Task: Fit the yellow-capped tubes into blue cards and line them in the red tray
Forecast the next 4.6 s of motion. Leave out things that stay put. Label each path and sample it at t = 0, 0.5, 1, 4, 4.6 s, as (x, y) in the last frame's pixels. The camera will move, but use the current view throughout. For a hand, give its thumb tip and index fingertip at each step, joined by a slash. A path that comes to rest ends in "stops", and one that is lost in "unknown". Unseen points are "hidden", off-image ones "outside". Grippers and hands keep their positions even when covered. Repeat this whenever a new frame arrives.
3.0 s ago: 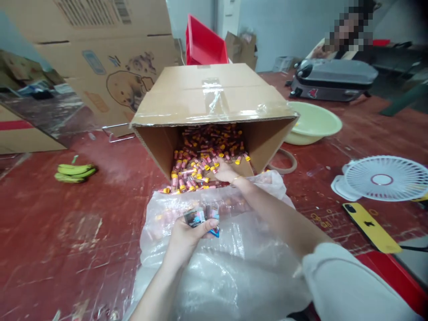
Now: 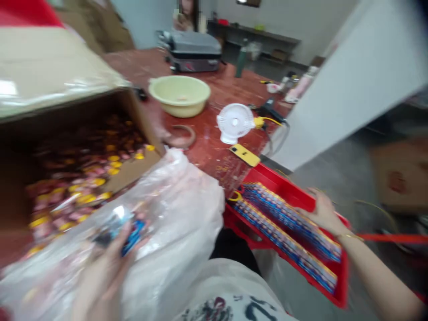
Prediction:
stack of blue cards: (120, 231) (65, 268) (75, 258) (112, 239) (50, 284)
left hand: (136, 222)/(132, 215) (74, 255)/(91, 245) (94, 248)/(98, 246) (130, 229)/(126, 227) (61, 264)/(86, 257)

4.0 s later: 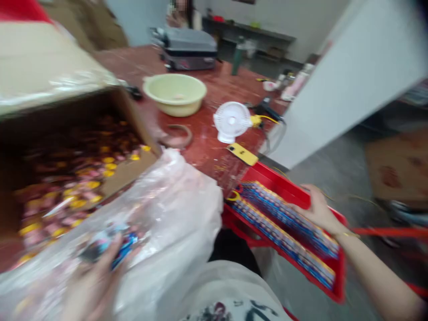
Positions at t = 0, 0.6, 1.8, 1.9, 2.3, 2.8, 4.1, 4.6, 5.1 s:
stack of blue cards: (108, 245) (43, 295) (62, 273) (69, 269) (74, 265) (73, 258) hidden (125, 245) (52, 290)
yellow-capped tube: hidden hidden (44, 220) (38, 231) (83, 240) (108, 239) (320, 231) hidden hidden
left hand: (127, 234)/(124, 231) (54, 274)/(81, 265) (85, 257)/(83, 265) (89, 254)/(88, 261) (81, 248)/(104, 236) (84, 238)/(108, 227) unknown
right hand: (291, 204)/(298, 186) (63, 212)/(72, 206) (49, 228)/(35, 213) (54, 238)/(36, 224) (87, 271)/(79, 233) (112, 269)/(92, 233) (318, 229)/(322, 225) (297, 206)/(305, 190) (68, 197)/(65, 192)

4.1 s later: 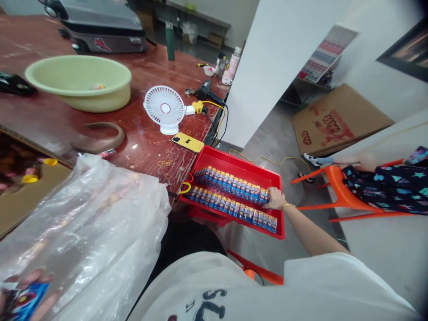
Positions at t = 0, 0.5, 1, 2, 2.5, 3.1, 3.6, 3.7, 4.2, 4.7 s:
stack of blue cards: hidden outside outside outside outside outside (151, 229) (203, 218) (204, 222) (193, 225)
yellow-capped tube: hidden hidden hidden hidden outside outside (227, 203) (222, 209) (216, 214) (281, 184)
right hand: (265, 196)/(268, 192) (242, 183)/(246, 167) outside unknown

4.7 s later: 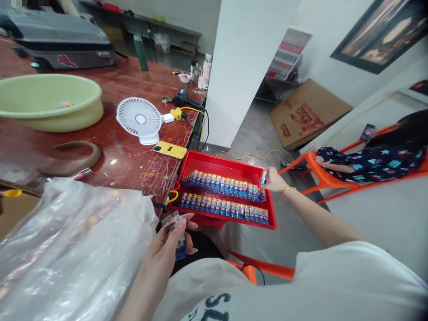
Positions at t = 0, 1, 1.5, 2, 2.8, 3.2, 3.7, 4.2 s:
stack of blue cards: (175, 234) outside hidden hidden hidden hidden hidden hidden
right hand: (259, 185)/(261, 172) (217, 177)/(217, 165) outside outside unknown

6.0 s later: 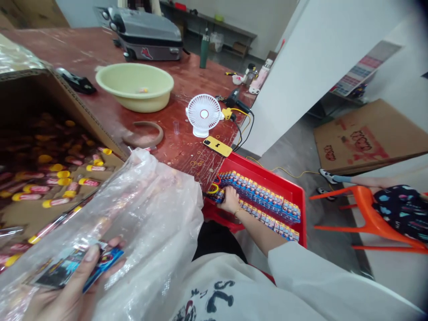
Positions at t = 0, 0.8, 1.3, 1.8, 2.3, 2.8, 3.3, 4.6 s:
stack of blue cards: hidden hidden (65, 276) outside outside (36, 302) (47, 295) (38, 291)
yellow-capped tube: (221, 195) (246, 182) hidden hidden hidden hidden hidden hidden
right hand: (217, 205)/(222, 192) (243, 190)/(246, 177) (213, 154)/(213, 148) (42, 207)/(48, 199) outside outside outside/(8, 256) (48, 299)/(58, 254)

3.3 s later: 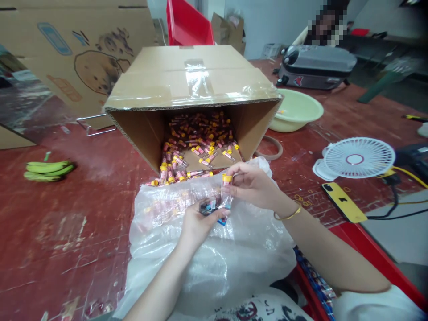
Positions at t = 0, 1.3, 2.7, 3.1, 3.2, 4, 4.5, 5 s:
stack of blue cards: (215, 209) (219, 205) (234, 200) (235, 200) (235, 203) (199, 200) (209, 201) (212, 208)
yellow-capped tube: (227, 191) (233, 203) (396, 291) (380, 276) (380, 276) hidden hidden hidden
yellow-capped tube: hidden hidden hidden hidden hidden (208, 162) (227, 169) (221, 187)
left hand: (230, 210)/(221, 210) (235, 196)/(235, 194) (253, 200)/(239, 193) (255, 202)/(244, 201) (255, 204)/(244, 200) (215, 199)/(215, 199) (224, 203)/(222, 205) (224, 200)/(226, 198)
right hand: (225, 191)/(229, 181) (231, 215)/(232, 194) (371, 291)/(397, 289) (359, 280)/(388, 271) (364, 270)/(400, 261) (204, 167)/(204, 159) (230, 176)/(233, 161) (223, 202)/(225, 182)

